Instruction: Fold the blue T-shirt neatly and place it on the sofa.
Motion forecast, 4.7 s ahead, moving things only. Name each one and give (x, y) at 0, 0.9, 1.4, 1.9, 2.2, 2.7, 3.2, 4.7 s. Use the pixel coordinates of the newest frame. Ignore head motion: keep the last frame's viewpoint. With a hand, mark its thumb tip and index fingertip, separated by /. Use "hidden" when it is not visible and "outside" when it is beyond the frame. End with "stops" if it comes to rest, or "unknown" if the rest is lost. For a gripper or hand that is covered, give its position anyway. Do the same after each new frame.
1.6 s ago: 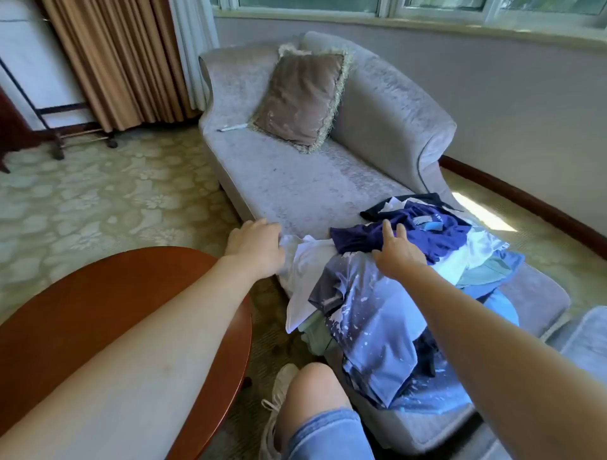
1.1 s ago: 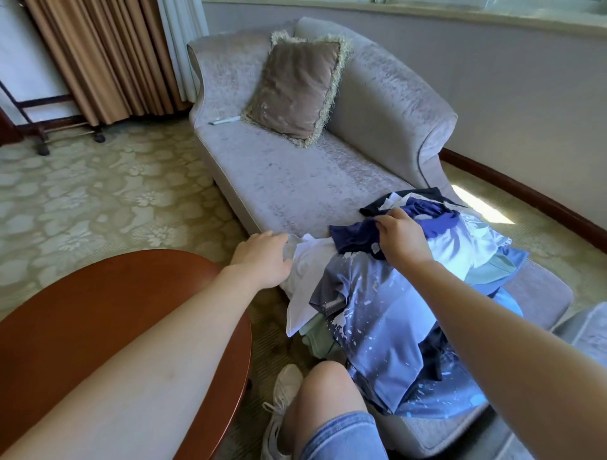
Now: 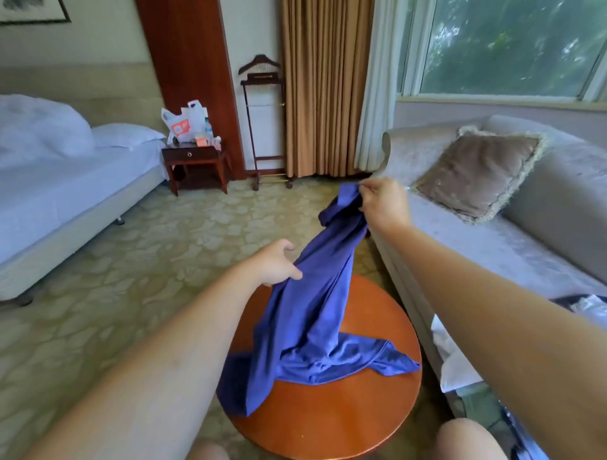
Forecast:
blue printed T-shirt: (308, 318) (322, 348) (310, 339) (307, 309) (279, 285) (293, 338) (297, 304) (317, 331)
left hand: (299, 275)/(294, 249) (321, 322)/(324, 323) (312, 260)/(311, 262) (222, 174)/(225, 172) (123, 75)/(125, 71) (176, 104)/(181, 112) (265, 209)/(252, 194) (305, 371)/(296, 365)
right hand: (363, 191)/(356, 203) (341, 324)/(340, 324) (345, 295)/(343, 294) (357, 281)/(353, 285) (386, 135)/(381, 130) (395, 124)/(390, 126) (328, 211)/(341, 187) (340, 369)/(342, 347)

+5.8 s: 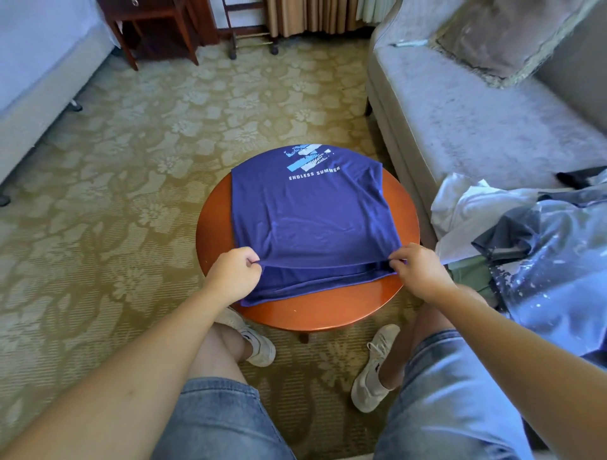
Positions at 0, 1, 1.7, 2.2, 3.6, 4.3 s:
blue printed T-shirt: (313, 218) (305, 199) (309, 220) (305, 215) (315, 249) (311, 241)
left hand: (252, 266)/(260, 268) (192, 244)/(194, 240) (207, 282)/(211, 287) (183, 255)/(198, 251) (307, 307)/(285, 278) (288, 259)/(274, 236)
right hand: (395, 261)/(389, 264) (417, 232)/(409, 227) (422, 255)/(420, 243) (454, 211)/(434, 201) (348, 305)/(362, 270) (312, 251)/(322, 226)

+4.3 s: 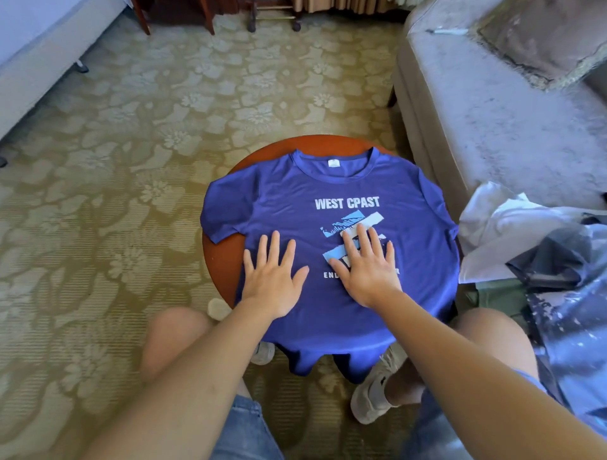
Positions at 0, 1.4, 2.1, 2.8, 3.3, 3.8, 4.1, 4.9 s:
blue printed T-shirt: (332, 247) (346, 245) (329, 250) (307, 252) (314, 253) (317, 253) stops
left hand: (305, 265)/(290, 237) (221, 223)/(202, 202) (203, 201)/(177, 159) (271, 232)/(246, 207) (307, 218)/(280, 192) (353, 228)/(335, 202) (369, 224)/(351, 201) (295, 218)/(270, 195)
right hand: (332, 258)/(345, 230) (284, 232)/(299, 206) (283, 232)/(302, 203) (307, 245)/(327, 220) (399, 220)/(417, 203) (423, 208)/(439, 196) (434, 200)/(446, 163) (350, 217)/(371, 197)

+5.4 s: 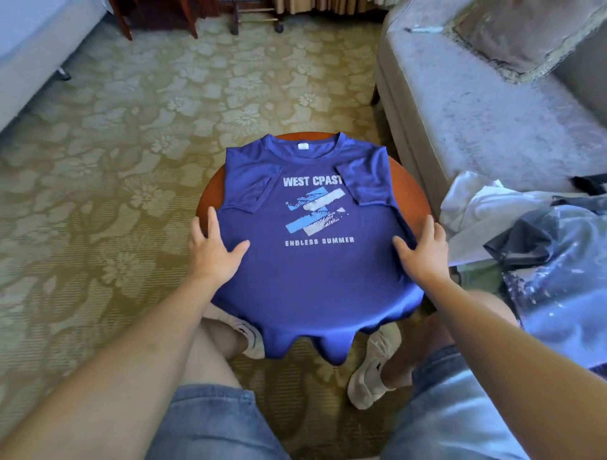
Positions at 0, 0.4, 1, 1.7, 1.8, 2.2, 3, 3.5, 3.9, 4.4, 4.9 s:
blue printed T-shirt: (313, 242) (313, 255) (318, 222) (314, 227) (318, 233) (321, 281) (324, 237) (304, 199) (318, 217) (311, 226) (322, 214)
left hand: (246, 240)/(208, 208) (236, 286)/(201, 252) (235, 173)/(212, 154) (222, 261)/(205, 228) (221, 251)/(215, 229) (202, 260)/(198, 269) (211, 169)/(214, 180) (248, 177)/(216, 159) (256, 206)/(211, 193) (227, 227)/(241, 222) (283, 188)/(274, 154)
right hand: (395, 239)/(429, 219) (421, 286)/(431, 256) (409, 173)/(410, 148) (419, 256)/(422, 258) (431, 251)/(429, 249) (509, 228)/(489, 231) (439, 161)/(436, 168) (348, 172)/(367, 148) (353, 227)/(367, 208) (336, 239)/(346, 217) (380, 221)/(389, 212)

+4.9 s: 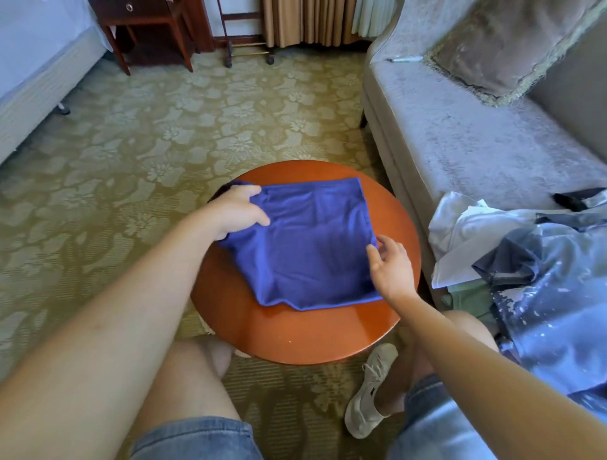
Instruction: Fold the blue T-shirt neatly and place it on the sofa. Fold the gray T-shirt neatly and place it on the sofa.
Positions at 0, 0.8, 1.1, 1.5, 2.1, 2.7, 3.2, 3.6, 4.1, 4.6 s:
blue printed T-shirt: (308, 242) (328, 246) (321, 245) (314, 251) (317, 253) (407, 264) outside outside outside outside
gray and white splatter T-shirt: (550, 289) (550, 289) (550, 289) (550, 289) (550, 289) (550, 289) (550, 289) (550, 289) (550, 289) outside
left hand: (269, 219)/(260, 186) (323, 279)/(304, 247) (295, 273)/(280, 234) (261, 249)/(224, 228) (267, 258)/(262, 226) (353, 241)/(345, 204) outside outside (567, 327)/(545, 299) (492, 275)/(477, 250)
right hand: (366, 247)/(375, 237) (326, 257)/(320, 249) (367, 222)/(378, 199) (361, 240)/(388, 225) (364, 239)/(393, 207) (508, 270)/(487, 247) outside outside outside outside

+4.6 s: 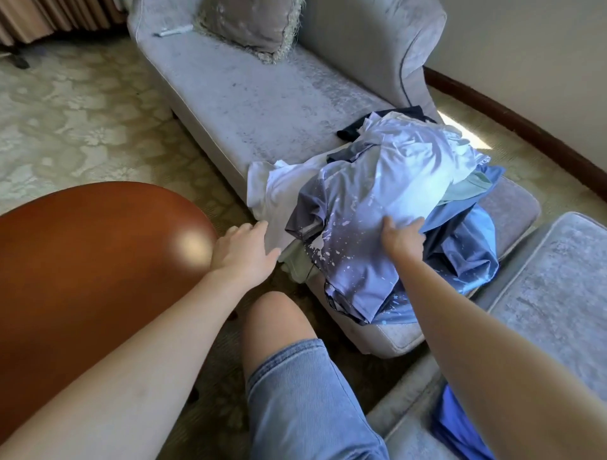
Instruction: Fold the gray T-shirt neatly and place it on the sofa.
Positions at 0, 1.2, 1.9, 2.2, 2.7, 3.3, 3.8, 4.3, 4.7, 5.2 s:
gray and white splatter T-shirt: (379, 204) (386, 197) (386, 197) (386, 198) (327, 185) (73, 237) (118, 248) (137, 247) (117, 247) (85, 278)
left hand: (279, 242)/(263, 221) (368, 248)/(367, 215) (422, 226)/(423, 228) (369, 261)/(357, 194) (232, 172)/(231, 178) outside (50, 305)/(35, 282) (8, 275)/(7, 254) outside outside
right hand: (388, 217)/(417, 220) (424, 200)/(438, 171) (430, 235)/(433, 199) (456, 157)/(452, 89) outside outside (58, 206)/(64, 167) (106, 246)/(128, 206) (55, 262)/(74, 212) (9, 248)/(19, 273)

